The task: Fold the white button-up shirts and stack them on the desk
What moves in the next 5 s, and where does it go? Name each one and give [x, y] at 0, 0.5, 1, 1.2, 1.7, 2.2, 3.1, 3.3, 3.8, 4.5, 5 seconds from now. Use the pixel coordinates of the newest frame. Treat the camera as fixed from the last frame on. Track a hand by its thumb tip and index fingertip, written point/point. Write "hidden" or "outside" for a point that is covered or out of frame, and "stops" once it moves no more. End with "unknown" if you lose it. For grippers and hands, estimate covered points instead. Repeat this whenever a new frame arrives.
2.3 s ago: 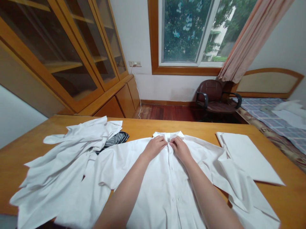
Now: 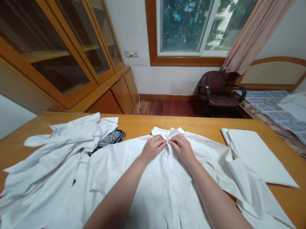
left hand: [166, 143]/[168, 143] [166, 142]/[168, 143] [167, 143]/[168, 143] [166, 143]/[168, 142] [167, 142]/[167, 142] [168, 142]/[165, 141] [164, 143]/[165, 139] [165, 143]/[164, 138] [164, 143]/[162, 140] [164, 142]/[160, 140] [163, 141]/[162, 137]

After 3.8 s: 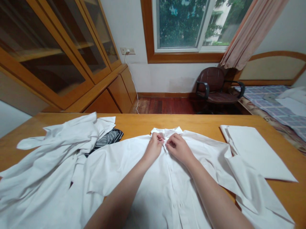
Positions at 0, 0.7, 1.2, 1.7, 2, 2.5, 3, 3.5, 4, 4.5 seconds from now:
left hand: [162, 141]/[160, 138] [163, 141]/[159, 139] [161, 140]/[160, 136] [153, 138]/[158, 138] [153, 137]/[156, 139] [154, 133]/[151, 128] [153, 136]/[152, 127] [150, 131]/[151, 135] [151, 130]/[151, 125] [158, 140]/[158, 130]
right hand: [167, 144]/[168, 145] [166, 143]/[166, 144] [169, 141]/[168, 143] [181, 136]/[177, 134] [186, 135]/[183, 136] [179, 135]/[182, 127] [181, 137]/[182, 127] [182, 133]/[183, 139] [185, 130]/[183, 130] [181, 137]/[181, 130]

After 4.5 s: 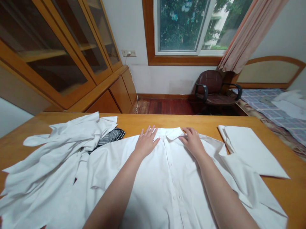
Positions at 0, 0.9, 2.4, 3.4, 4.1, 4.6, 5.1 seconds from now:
left hand: [159, 139]/[159, 129] [175, 129]/[177, 121] [150, 142]/[151, 131] [150, 138]/[152, 130] [149, 140]/[149, 131] [149, 142]/[147, 133] [151, 144]/[146, 136]
right hand: [181, 136]/[180, 130] [185, 129]/[182, 130] [199, 133]/[199, 124] [176, 139]/[173, 131] [156, 132]/[155, 132] [154, 136]/[153, 130] [151, 136]/[151, 130]

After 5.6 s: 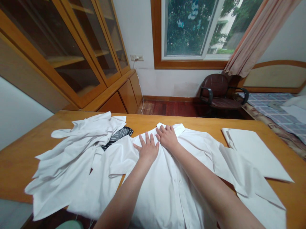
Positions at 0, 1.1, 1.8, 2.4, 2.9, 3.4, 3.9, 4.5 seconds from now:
white button-up shirt: [172, 175] [170, 173] [170, 173] [169, 172] [169, 169] stops
left hand: [157, 142]/[152, 134] [167, 138]/[169, 129] [172, 139]/[173, 129] unknown
right hand: [156, 135]/[157, 129] [181, 136]/[179, 129] unknown

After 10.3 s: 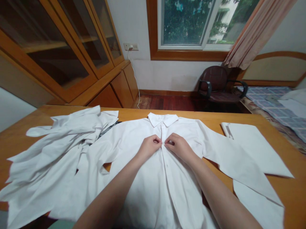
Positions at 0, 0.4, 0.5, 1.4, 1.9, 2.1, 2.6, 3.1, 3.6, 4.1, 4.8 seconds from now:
left hand: [161, 143]/[161, 144] [162, 143]/[161, 143] [162, 143]/[162, 143] [162, 144]/[161, 144] [162, 143]/[161, 144] [160, 143]/[161, 144] [161, 142]/[159, 142] [161, 143]/[164, 139] [162, 145]/[165, 136] [162, 144]/[166, 136] [163, 144]/[164, 133]
right hand: [167, 145]/[166, 145] [166, 143]/[165, 143] [166, 143]/[165, 143] [164, 144]/[165, 145] [165, 144]/[165, 145] [165, 144]/[166, 145] [167, 140]/[167, 142] [167, 140]/[164, 135] [169, 141]/[169, 131] unknown

